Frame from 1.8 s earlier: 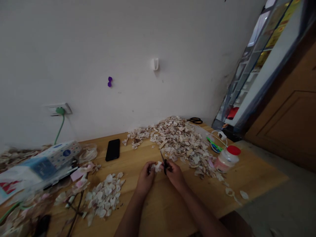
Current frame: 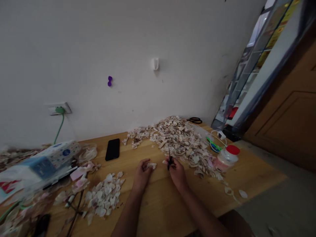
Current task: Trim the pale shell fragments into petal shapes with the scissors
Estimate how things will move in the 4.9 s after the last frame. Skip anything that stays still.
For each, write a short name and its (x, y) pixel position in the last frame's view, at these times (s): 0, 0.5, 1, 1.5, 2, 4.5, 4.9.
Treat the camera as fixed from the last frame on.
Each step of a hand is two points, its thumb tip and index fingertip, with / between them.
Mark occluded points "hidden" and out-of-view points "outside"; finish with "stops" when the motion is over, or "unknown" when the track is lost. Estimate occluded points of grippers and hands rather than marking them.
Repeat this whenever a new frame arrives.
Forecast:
black-handled scissors: (170, 160) (168, 174) (166, 194) (149, 179) (151, 174) (188, 206) (156, 176)
pale shell fragment: (152, 165) (148, 163) (148, 162) (136, 163) (146, 165) stops
left hand: (153, 165)/(150, 160) (147, 162)/(149, 161) (146, 162)/(144, 161) (138, 160)/(142, 157) (147, 165)/(149, 163) (146, 164)/(145, 163) (146, 164)/(144, 164)

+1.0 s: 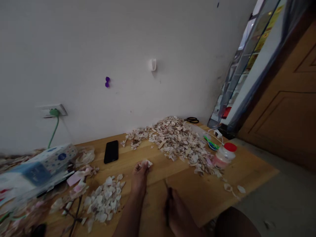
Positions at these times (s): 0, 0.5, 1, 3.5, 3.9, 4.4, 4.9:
black-handled scissors: (169, 194) (150, 181) (152, 175) (191, 205) (157, 177) stops
pale shell fragment: (148, 163) (137, 165) (147, 166) (146, 164) (148, 165) (151, 167) (151, 165)
left hand: (146, 163)/(145, 163) (139, 162)/(142, 158) (148, 167)/(150, 164) (146, 165)/(145, 165) (147, 165)/(145, 166) (151, 167)/(151, 166) (149, 165)/(150, 166)
right hand: (168, 199)/(168, 195) (148, 187)/(153, 177) (153, 182)/(154, 177) (189, 215)/(187, 197) (156, 182)/(159, 178) (159, 180)/(160, 180) (160, 180)/(160, 181)

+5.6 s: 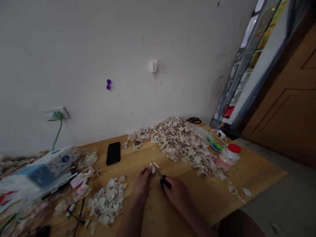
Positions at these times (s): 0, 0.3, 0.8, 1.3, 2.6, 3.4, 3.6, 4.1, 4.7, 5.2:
black-handled scissors: (162, 179) (174, 173) (164, 175) (159, 175) stops
pale shell fragment: (152, 168) (147, 164) (145, 165) (146, 163) (150, 165) stops
right hand: (162, 181)/(162, 183) (170, 175)/(168, 177) (167, 180)/(164, 176) (159, 180)/(161, 179) (160, 181)/(162, 180) (161, 181)/(162, 178) stops

